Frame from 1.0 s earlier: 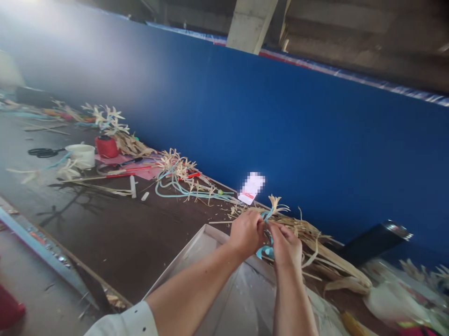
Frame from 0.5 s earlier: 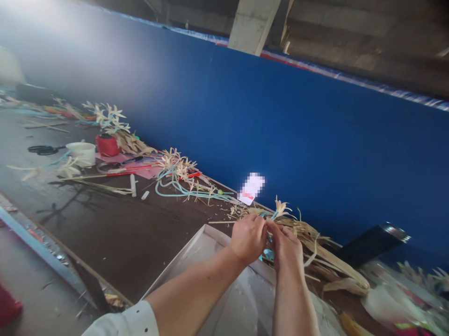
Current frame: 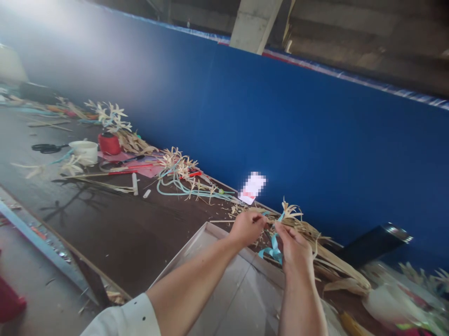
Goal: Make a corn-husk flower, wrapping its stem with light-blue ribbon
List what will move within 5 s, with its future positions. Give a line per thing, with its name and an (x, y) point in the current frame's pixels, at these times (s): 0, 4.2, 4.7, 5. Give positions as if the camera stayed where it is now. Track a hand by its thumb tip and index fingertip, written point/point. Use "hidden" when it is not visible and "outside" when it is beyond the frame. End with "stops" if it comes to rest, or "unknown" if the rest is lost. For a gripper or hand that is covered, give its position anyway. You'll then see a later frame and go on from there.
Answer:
left hand: (267, 219)/(268, 226) (266, 226)/(267, 229) (274, 226)/(272, 234) (270, 227)/(268, 230)

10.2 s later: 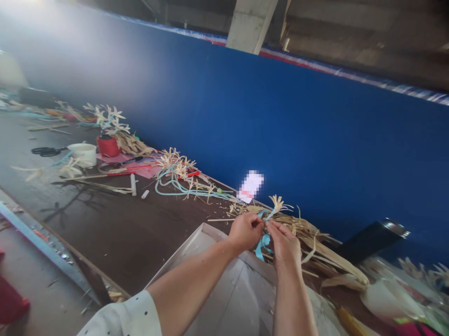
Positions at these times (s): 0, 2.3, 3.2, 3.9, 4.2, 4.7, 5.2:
left hand: (262, 224)/(262, 229) (262, 224)/(264, 228) (271, 224)/(271, 230) (269, 226)/(265, 228) stops

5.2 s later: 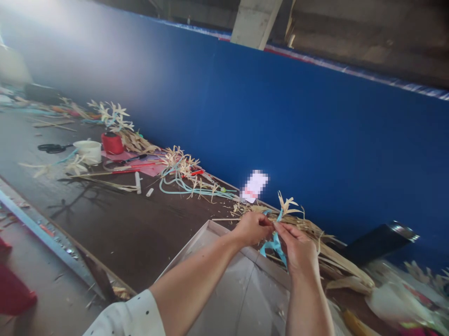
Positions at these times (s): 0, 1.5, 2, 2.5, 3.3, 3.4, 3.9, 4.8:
corn-husk flower with stem: (283, 210) (291, 213) (289, 212) (284, 213) (280, 211) (280, 211) (285, 214) (285, 212)
left hand: (274, 228)/(271, 230) (272, 225)/(272, 225) (277, 224)/(273, 223) (271, 229)/(273, 223) (267, 225)/(271, 222) (267, 225)/(270, 222) (267, 224)/(273, 220) (270, 224)/(275, 221)

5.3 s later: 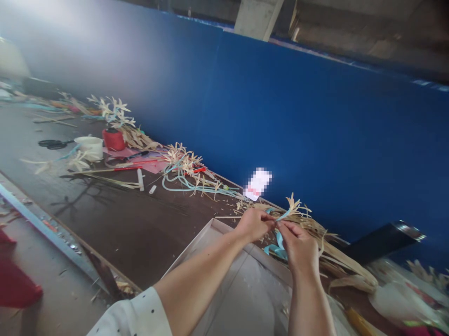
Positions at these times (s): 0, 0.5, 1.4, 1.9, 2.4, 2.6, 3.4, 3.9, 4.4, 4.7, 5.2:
corn-husk flower with stem: (290, 210) (288, 209) (289, 208) (290, 209) (298, 212) (300, 212) (294, 210) stops

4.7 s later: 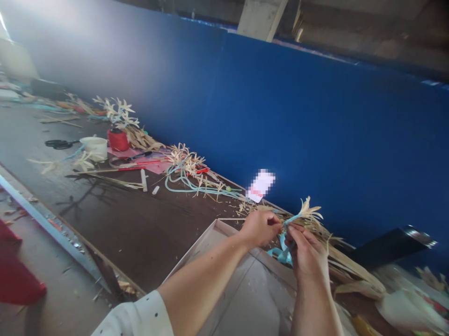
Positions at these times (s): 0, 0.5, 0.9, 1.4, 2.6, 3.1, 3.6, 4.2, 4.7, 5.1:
corn-husk flower with stem: (300, 215) (299, 212) (296, 211) (298, 212) (300, 216) (298, 215) (298, 214) (293, 213) stops

